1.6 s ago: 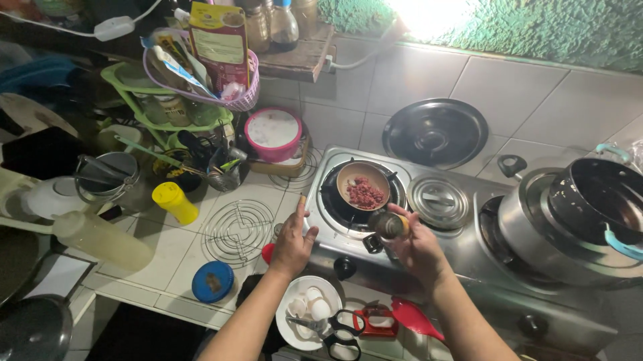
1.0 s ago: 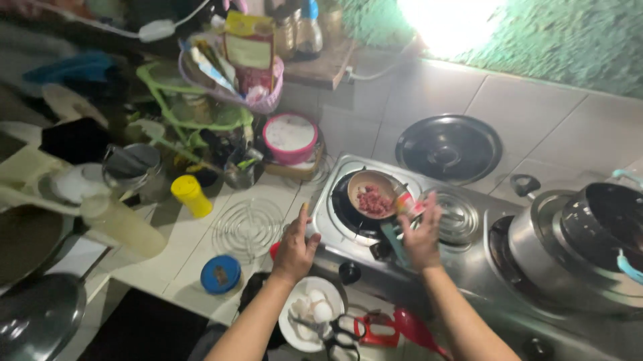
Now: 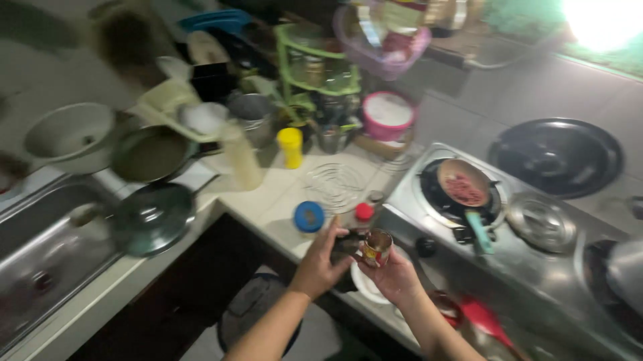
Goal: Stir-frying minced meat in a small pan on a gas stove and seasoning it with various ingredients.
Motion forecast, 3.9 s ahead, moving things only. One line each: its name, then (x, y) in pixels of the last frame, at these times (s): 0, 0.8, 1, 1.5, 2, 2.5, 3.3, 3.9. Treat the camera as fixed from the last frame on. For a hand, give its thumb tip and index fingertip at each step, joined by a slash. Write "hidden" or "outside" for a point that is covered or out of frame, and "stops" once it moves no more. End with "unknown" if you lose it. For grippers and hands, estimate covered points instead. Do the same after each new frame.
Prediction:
small tin can: (376, 249) outside outside outside outside outside hidden hidden
left hand: (352, 258)/(334, 215) outside/(107, 350) outside outside outside outside (160, 347)/(145, 315) (304, 205)/(293, 176)
right hand: (389, 244)/(369, 236) (221, 336)/(199, 331) (227, 345)/(206, 336) outside outside outside (351, 312)/(357, 319) (428, 280)/(455, 249)

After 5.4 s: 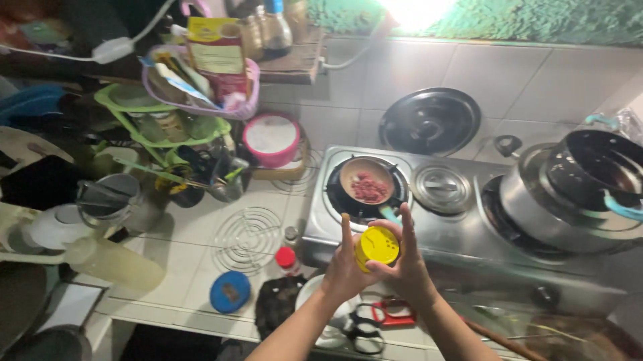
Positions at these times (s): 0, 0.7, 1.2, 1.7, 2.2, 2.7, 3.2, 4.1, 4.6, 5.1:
yellow seasoning shaker: (377, 250) (406, 250) (415, 259) (412, 265) (458, 187) (415, 160) (403, 161) (405, 163) (406, 161) (415, 171)
left hand: (383, 265)/(338, 217) (407, 258)/(368, 218) (418, 296)/(388, 217) (418, 298)/(380, 222) (371, 259)/(335, 213) (343, 251)/(321, 214) (339, 247)/(318, 211) (339, 242)/(319, 208) (341, 240)/(321, 207) (346, 239)/(325, 204)
right hand: (365, 267)/(405, 207) (398, 267)/(434, 211) (413, 278)/(430, 209) (414, 285)/(429, 212) (452, 184)/(493, 140) (408, 179)/(425, 125) (403, 178)/(413, 123) (406, 181)/(413, 127) (406, 181)/(415, 127) (402, 178)/(421, 127)

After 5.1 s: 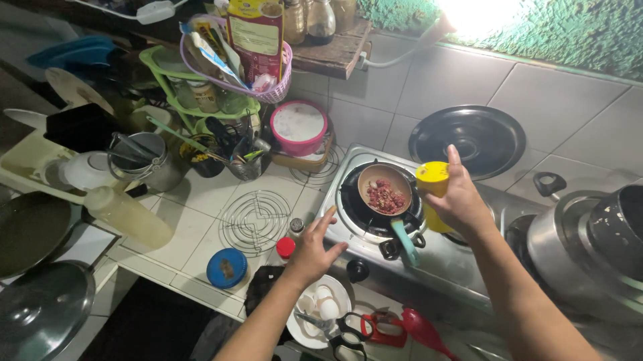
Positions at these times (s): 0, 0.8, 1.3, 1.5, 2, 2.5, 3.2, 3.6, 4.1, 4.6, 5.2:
yellow seasoning shaker: (435, 193) (237, 214) (186, 206) (189, 209) stops
red-capped shaker bottle: (287, 250) (288, 249) (339, 257) (411, 259) (440, 210) (397, 241) (423, 258) (415, 239) (394, 250) (456, 224) (416, 159)
left hand: (346, 246)/(333, 206) (256, 231)/(212, 193) (207, 211)/(158, 192) (206, 215)/(159, 196) (197, 232)/(141, 217) (346, 263)/(339, 229) (370, 245)/(369, 223) (347, 263)/(346, 231) (374, 243)/(355, 225) (325, 255)/(316, 233) (287, 249)/(275, 227)
right hand: (420, 197)/(453, 147) (274, 243)/(288, 210) (329, 257)/(350, 233) (424, 250)/(415, 240) (430, 210)/(449, 181) (403, 241)/(417, 214) (425, 255)/(444, 223) (416, 246)/(439, 207) (387, 268)/(410, 224) (452, 241)/(456, 206) (417, 180)/(402, 155)

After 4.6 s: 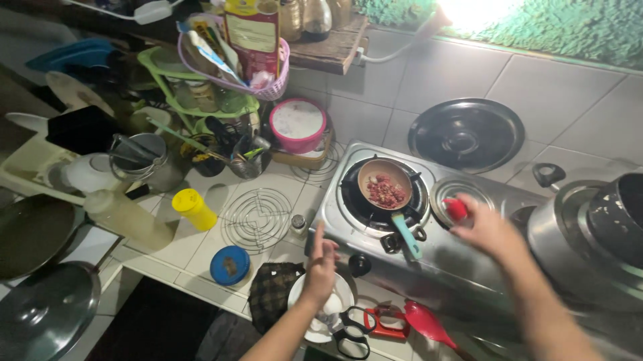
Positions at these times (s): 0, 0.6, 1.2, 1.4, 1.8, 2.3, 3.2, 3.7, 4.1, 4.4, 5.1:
red-capped shaker bottle: (458, 211) (417, 147) (416, 159) (400, 166) (373, 188) (276, 246) stops
spice jar with blue lid: (231, 266) (231, 266) (231, 266) (231, 266) (231, 266) (238, 259) (217, 270) (262, 271) (331, 276) (362, 269) (370, 272)
small spice spoon: hidden hidden hidden hidden hidden hidden hidden (251, 266) (251, 266) (370, 269) (375, 269)
left hand: (330, 243)/(321, 222) (293, 237)/(281, 217) (281, 238)/(271, 217) (275, 238)/(265, 216) (238, 236)/(230, 210) (246, 267)/(221, 224) (202, 269)/(197, 252) (235, 250)/(263, 238) (301, 253)/(323, 238) (339, 256)/(334, 232) (369, 272)/(331, 235)
right hand: (454, 227)/(457, 192) (419, 167)/(404, 143) (419, 172)/(409, 149) (409, 171)/(401, 149) (362, 198)/(380, 163) (273, 254)/(273, 225) (208, 291)/(204, 235) (257, 265)/(272, 216) (341, 266)/(348, 239) (369, 267)/(381, 263) (391, 255)/(402, 246)

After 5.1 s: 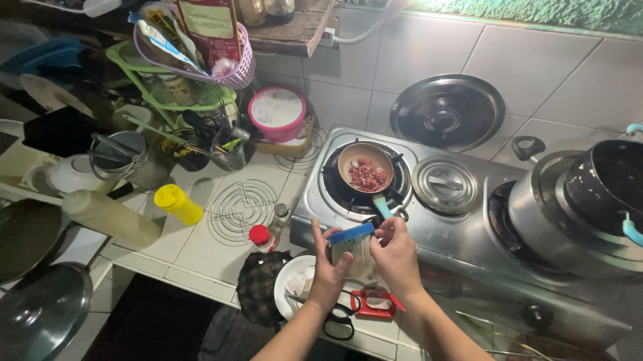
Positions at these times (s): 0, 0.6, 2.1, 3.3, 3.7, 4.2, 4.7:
spice jar with blue lid: (354, 255) (340, 254) (305, 261) (306, 274) (264, 287) (204, 282) (180, 244)
small spice spoon: (356, 251) (361, 251) (401, 141) hidden hidden hidden hidden
left hand: (348, 254)/(313, 221) (308, 241)/(316, 220) (272, 258)/(281, 238) (277, 256)/(309, 251) (240, 267)/(271, 257) (204, 270)/(202, 256) (188, 246)/(155, 243)
right hand: (372, 236)/(384, 227) (378, 246)/(387, 234) (422, 142)/(436, 133) (317, 258)/(299, 224) (278, 319)/(241, 263) (201, 303)/(182, 249) (345, 300)/(347, 279)

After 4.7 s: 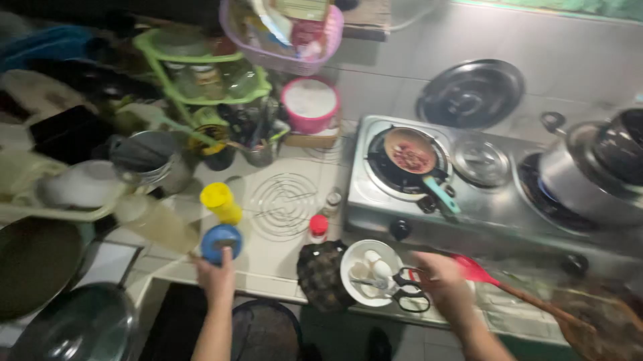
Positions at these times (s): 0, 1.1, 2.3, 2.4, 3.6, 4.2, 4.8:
spice jar with blue lid: (222, 247) (246, 230) stops
red spatula with wooden handle: (494, 283) (499, 187) (486, 157) (488, 157) (473, 162) (474, 155) (469, 156)
small frying pan with teal handle: (410, 151) (410, 151) (419, 148) stops
left hand: (229, 248)/(190, 250) (410, 240)/(430, 212) (459, 215)/(456, 177) (462, 214)/(458, 179) (423, 208)/(398, 187) (414, 232)/(405, 195) (421, 236)/(424, 198)
right hand: (418, 276)/(418, 256) (531, 228)/(526, 205) (522, 187)/(515, 164) (524, 184)/(514, 164) (496, 180)/(492, 173) (494, 171)/(489, 173) (493, 175)/(488, 170)

